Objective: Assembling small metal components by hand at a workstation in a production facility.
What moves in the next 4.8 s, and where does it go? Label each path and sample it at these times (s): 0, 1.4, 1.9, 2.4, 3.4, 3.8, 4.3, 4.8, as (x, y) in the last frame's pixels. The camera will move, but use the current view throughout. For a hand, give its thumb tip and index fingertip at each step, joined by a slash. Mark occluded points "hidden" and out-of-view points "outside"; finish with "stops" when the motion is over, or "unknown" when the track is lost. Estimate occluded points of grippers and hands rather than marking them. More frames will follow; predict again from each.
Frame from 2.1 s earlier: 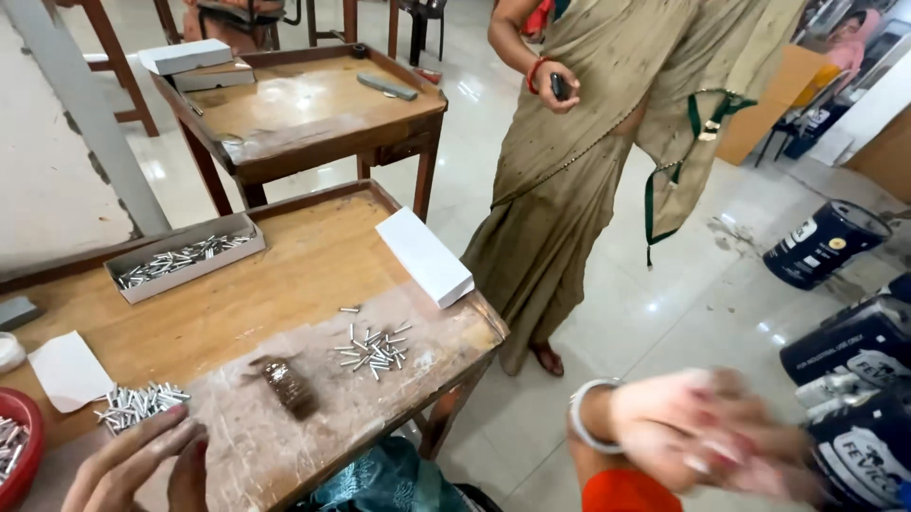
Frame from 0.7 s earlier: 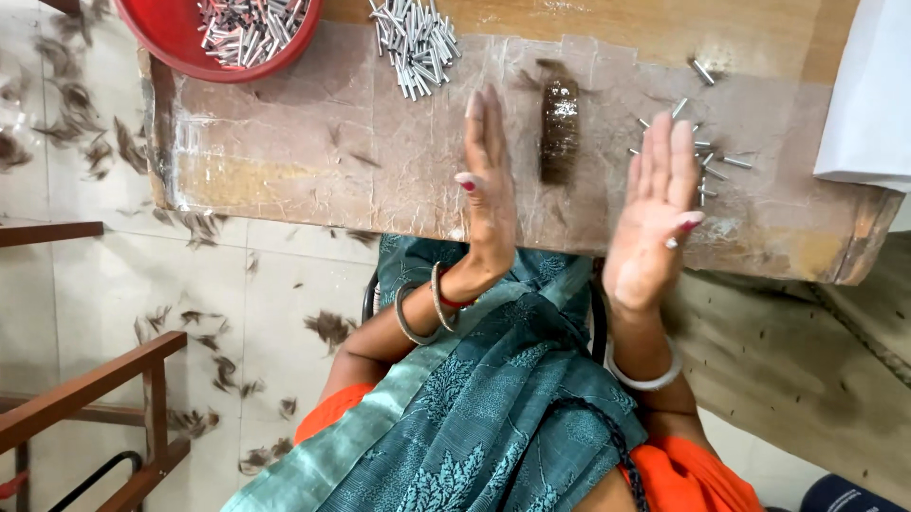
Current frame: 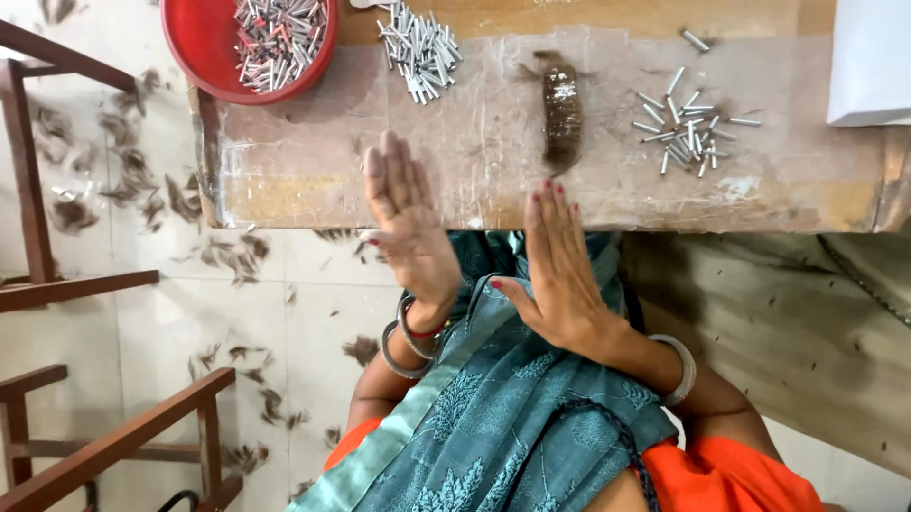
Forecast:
left hand: (367, 235)/(371, 146) (497, 170)/(517, 150) (538, 203)/(553, 188) (317, 229)/(317, 222) (470, 124)/(484, 58) (416, 144)/(423, 77) (418, 151)/(429, 85) (421, 151)/(434, 83)
right hand: (497, 274)/(541, 190) (576, 160)/(578, 156) (785, 330)/(823, 323) (578, 187)/(604, 77) (602, 118)/(562, 62) (568, 162)/(575, 136) (553, 156)/(553, 142) (544, 128)/(545, 115)

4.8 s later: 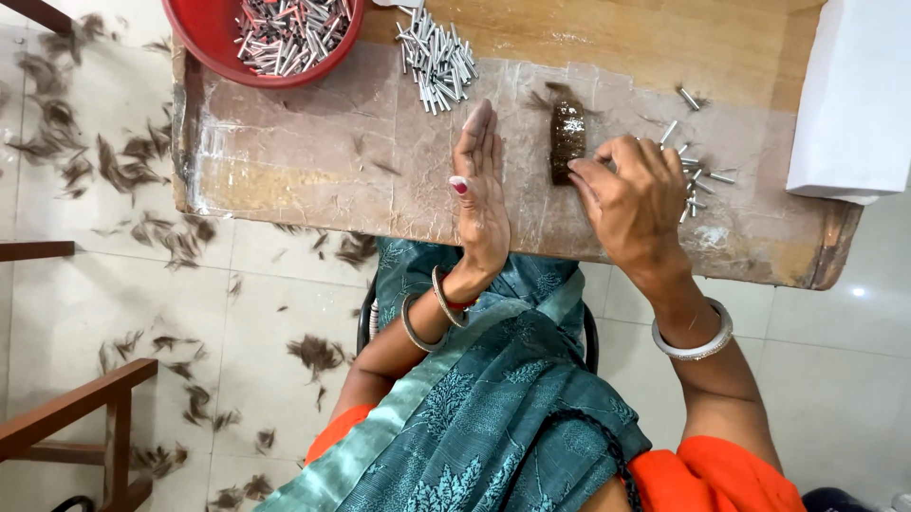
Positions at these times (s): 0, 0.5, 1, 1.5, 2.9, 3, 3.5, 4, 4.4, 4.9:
small tuft of brown bristles: hidden (555, 177) (550, 182) (574, 209) (583, 199) (580, 203) (652, 214) hidden hidden hidden
left hand: (458, 182)/(475, 113) (550, 185)/(557, 157) (548, 192)/(548, 168) (558, 239)/(580, 188) (560, 189)/(570, 191) (562, 196)/(574, 196) (431, 79)/(456, 84) (473, 95)/(474, 86) (554, 232)/(569, 206) (560, 218)/(567, 199)
right hand: (573, 178)/(577, 165) (563, 178)/(574, 173) (560, 187)/(565, 176) (585, 219)/(581, 206) (577, 208)/(591, 190) (576, 208)/(585, 201) (652, 207)/(652, 209) (645, 222)/(649, 225) (619, 168)/(612, 182) (604, 181)/(594, 157)

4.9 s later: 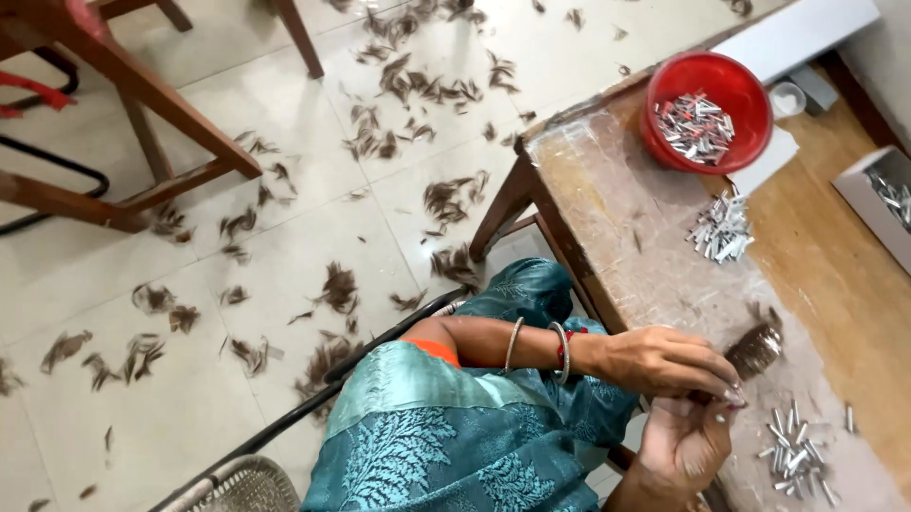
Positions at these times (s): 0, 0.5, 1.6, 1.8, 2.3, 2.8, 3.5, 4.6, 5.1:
small tuft of brown bristles: hidden (737, 407) (735, 420) (733, 421) (742, 426) (737, 417) (761, 401) (760, 387) (764, 390)
small silver metal ferrule: hidden (730, 401) (746, 415) (740, 418) (732, 416) (731, 409) (744, 393) (749, 381) (748, 381)
left hand: (697, 398)/(724, 392) (730, 394)/(731, 399) (726, 408)/(743, 409) (718, 404)/(738, 407) (725, 401)/(731, 398) (723, 396)/(732, 396) (732, 381)/(728, 371) (743, 379)/(745, 354) (735, 374)/(734, 353)
right hand: (729, 407)/(731, 385) (739, 410)/(767, 410) (745, 434)/(749, 432) (741, 431)/(744, 431) (747, 421)/(750, 425) (745, 416)/(743, 411) (796, 435)/(835, 411) (773, 405)/(773, 389) outside

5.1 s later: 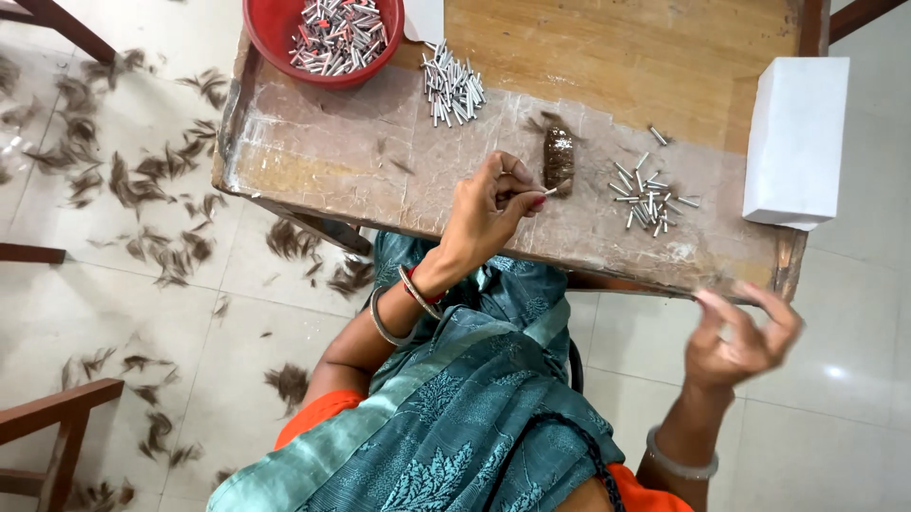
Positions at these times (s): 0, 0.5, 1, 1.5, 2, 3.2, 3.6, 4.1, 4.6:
small tuft of brown bristles: (564, 188) (592, 220) (585, 235) (585, 231) (585, 232) hidden hidden hidden hidden
small silver metal ferrule: (549, 192) (577, 221) (576, 234) (577, 230) (578, 233) hidden hidden hidden hidden
left hand: (538, 195)/(523, 181) (561, 222)/(556, 203) (561, 239)/(565, 225) (556, 237)/(569, 226) (560, 240)/(571, 230) (564, 214)/(565, 180) (518, 152)/(525, 115) (487, 156)/(494, 117) (513, 149)/(514, 113)
right hand: (710, 293)/(705, 299) (674, 272)/(684, 256) (595, 230)/(592, 225) (595, 235)/(590, 227) (593, 233)/(588, 230) (632, 222)/(641, 205) (595, 170)/(575, 133) (552, 201)/(558, 192) (553, 189)/(562, 188)

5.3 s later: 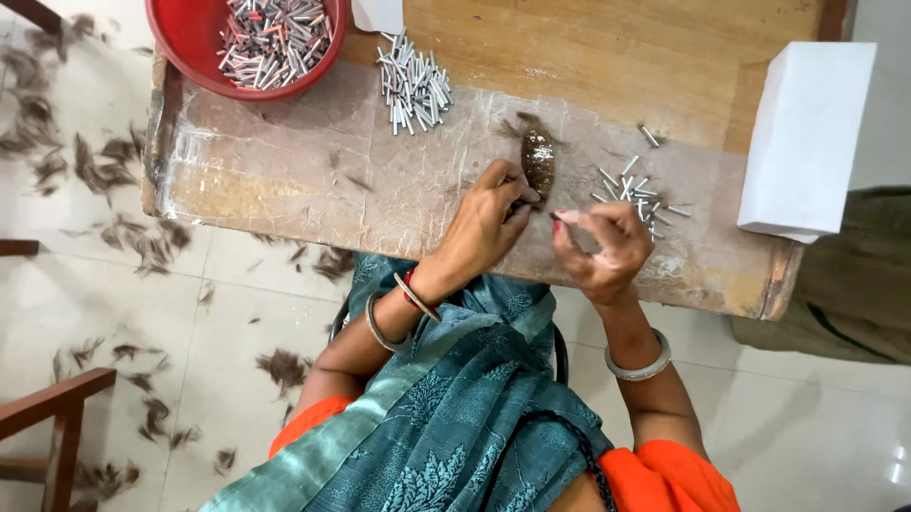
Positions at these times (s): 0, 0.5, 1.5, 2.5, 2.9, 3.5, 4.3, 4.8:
small tuft of brown bristles: (535, 203) (565, 250) (545, 205) (633, 239) (653, 257) (538, 252) (513, 255) (547, 241)
small silver metal ferrule: hidden hidden hidden hidden hidden (505, 250) (511, 258) (539, 237)
left hand: (526, 214)/(530, 199) (555, 266)/(571, 243) (536, 203)/(532, 201) (457, 31)/(467, 51) (422, 47)/(406, 65) (497, 253)/(507, 256) (507, 248)/(519, 254) (527, 226)/(529, 226)
right hand: (558, 221)/(564, 218) (574, 263)/(576, 260) (596, 211)/(602, 205) (643, 231)/(641, 235) (668, 253)/(664, 255) (545, 256)/(545, 259) (522, 261)/(514, 259) (552, 245)/(562, 225)

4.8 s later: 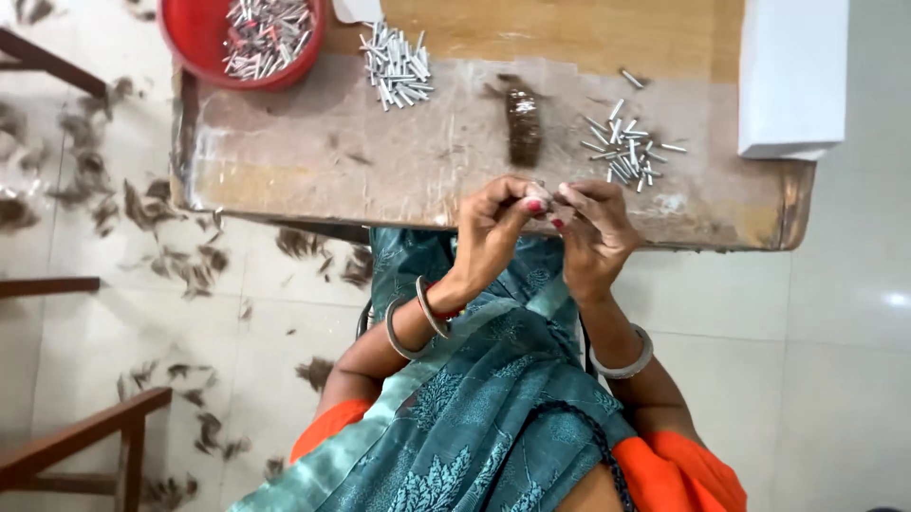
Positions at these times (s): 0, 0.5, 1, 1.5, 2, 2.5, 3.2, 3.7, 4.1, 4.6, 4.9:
small tuft of brown bristles: (551, 208) (539, 206) (548, 204) (545, 210) (540, 215) (537, 216) (543, 200) stops
small silver metal ferrule: (544, 208) (537, 206) (538, 206) (538, 211) (532, 215) (528, 216) (534, 202) stops
left hand: (531, 199)/(532, 198) (530, 204)/(536, 208) (523, 210)/(531, 199) (519, 212)/(529, 200) (516, 212)/(526, 204) (510, 213)/(514, 207) (521, 192)/(518, 189) stops
right hand: (556, 211)/(563, 190) (536, 208)/(538, 204) (559, 203)/(561, 198) (557, 208)/(556, 204) (548, 212)/(548, 209) (542, 203)/(540, 205) (542, 198)/(539, 189) (539, 212)/(538, 161) (562, 200)/(535, 191) (547, 218)/(520, 191) (568, 197)/(545, 192)

